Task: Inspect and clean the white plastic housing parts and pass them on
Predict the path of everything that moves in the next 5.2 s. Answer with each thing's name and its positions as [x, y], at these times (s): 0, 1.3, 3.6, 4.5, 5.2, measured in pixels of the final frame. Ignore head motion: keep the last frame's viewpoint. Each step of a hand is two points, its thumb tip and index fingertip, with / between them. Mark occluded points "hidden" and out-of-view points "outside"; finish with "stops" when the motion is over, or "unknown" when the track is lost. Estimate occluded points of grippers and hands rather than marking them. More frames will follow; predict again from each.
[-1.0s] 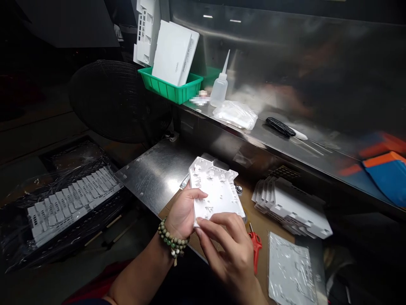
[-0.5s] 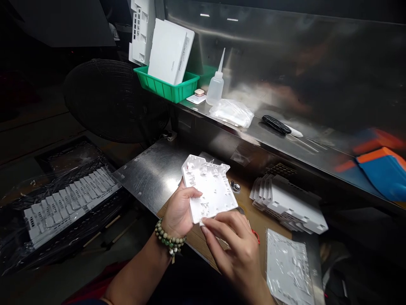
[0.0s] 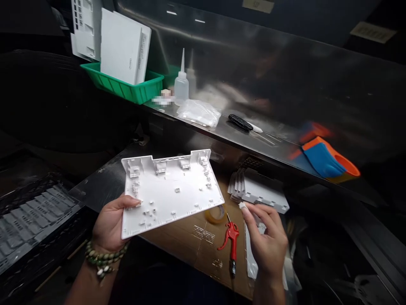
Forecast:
white plastic housing: [171, 191] [180, 219] hidden hidden [174, 220]
small white wipe: [242, 206] [227, 180] [215, 213] stops
red air blow gun: [232, 239] [232, 239] [152, 289] [207, 251] [232, 233]
left hand: [141, 205]/[144, 175] [147, 232]/[147, 190] unknown
right hand: [242, 211]/[242, 206] [232, 184]/[231, 179] outside/[162, 295] unknown

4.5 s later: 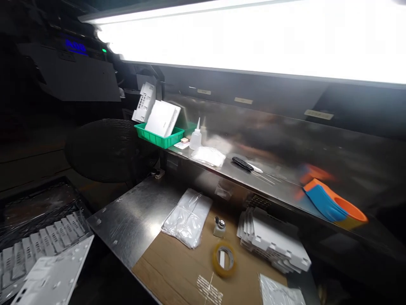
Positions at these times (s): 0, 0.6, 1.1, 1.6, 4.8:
white plastic housing: hidden [179, 259] outside outside [176, 259]
red air blow gun: outside [243, 292] [241, 288] stops

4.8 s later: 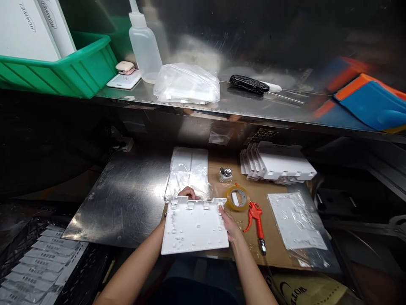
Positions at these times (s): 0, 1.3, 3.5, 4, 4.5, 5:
white plastic housing: [195, 225] [226, 228] hidden hidden [131, 214] [131, 214]
white plastic housing: hidden hidden outside outside [314, 254] [313, 245]
clear plastic bag: hidden [221, 223] hidden hidden [138, 222] [138, 222]
right hand: [219, 206]/[210, 208] [237, 246]/[243, 229] outside outside [370, 258]/[384, 246] [340, 244]/[337, 223]

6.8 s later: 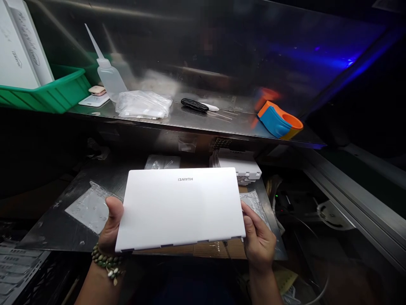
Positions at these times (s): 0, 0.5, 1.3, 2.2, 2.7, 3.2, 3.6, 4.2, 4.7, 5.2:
white plastic housing: [181, 208] [185, 209] [187, 206] [181, 217] [138, 207] [133, 204] [139, 204] [138, 205] [130, 209] [132, 212]
small white wipe: hidden hidden hidden hidden [198, 197] [154, 217] [115, 261] [103, 265] [194, 201] [187, 209]
left hand: [108, 193]/[159, 184] [112, 204]/[158, 198] [155, 203]/[156, 199] [126, 195]/[150, 187] [105, 210]/[123, 195] [114, 204]/[128, 186] [123, 217]/[111, 187] [122, 219]/[111, 185] [76, 237]/[81, 194] [82, 242]/[83, 197]
right hand: [242, 217]/[243, 204] [244, 217]/[241, 202] [228, 216]/[229, 209] [221, 223]/[219, 217] [197, 193]/[199, 190] [163, 223]/[161, 209] [143, 254]/[126, 254] [138, 254]/[118, 255] [203, 203]/[200, 197] [199, 212]/[192, 204]

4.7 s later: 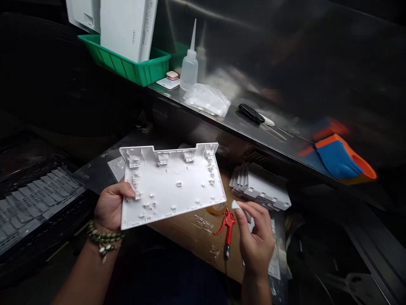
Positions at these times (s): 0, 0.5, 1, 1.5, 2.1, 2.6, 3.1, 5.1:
white plastic housing: [173, 186] [173, 189] [176, 211] [179, 214] [180, 224] [187, 218] [171, 186] [56, 254]
small white wipe: [235, 205] [224, 209] [246, 180] [242, 182] [193, 194] [228, 189] [217, 204] [218, 205]
left hand: [136, 191]/[141, 156] [139, 197]/[142, 160] [136, 219]/[141, 169] [147, 225]/[153, 177] [181, 233]/[186, 190] [173, 232]/[181, 189] [155, 223]/[173, 229] [26, 280]/[28, 266]
right hand: [240, 211]/[239, 204] [232, 218]/[231, 207] [254, 187]/[253, 180] [246, 186]/[245, 181] [201, 203]/[199, 196] [229, 198]/[234, 191] [216, 200]/[219, 200] unknown

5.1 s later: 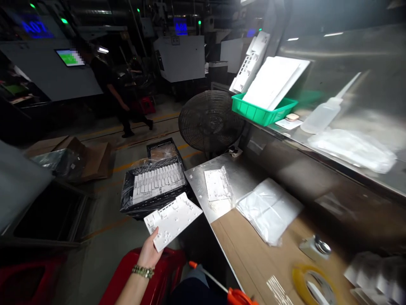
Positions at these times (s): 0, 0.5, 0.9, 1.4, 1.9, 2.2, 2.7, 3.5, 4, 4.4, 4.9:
white plastic housing: [173, 220] [209, 205] [236, 223] outside outside outside outside [256, 246] [302, 281] [298, 271] outside
clear plastic bag: [269, 209] [269, 209] [269, 209] [269, 209] [269, 209] [269, 209] [263, 206] [264, 208] [264, 209] [276, 249] [283, 289]
left hand: [163, 226]/[162, 218] [195, 207]/[196, 201] [226, 209]/[225, 209] [267, 253]/[263, 257] [262, 227]/[265, 223] [265, 227]/[269, 223] [269, 222]/[271, 218] unknown

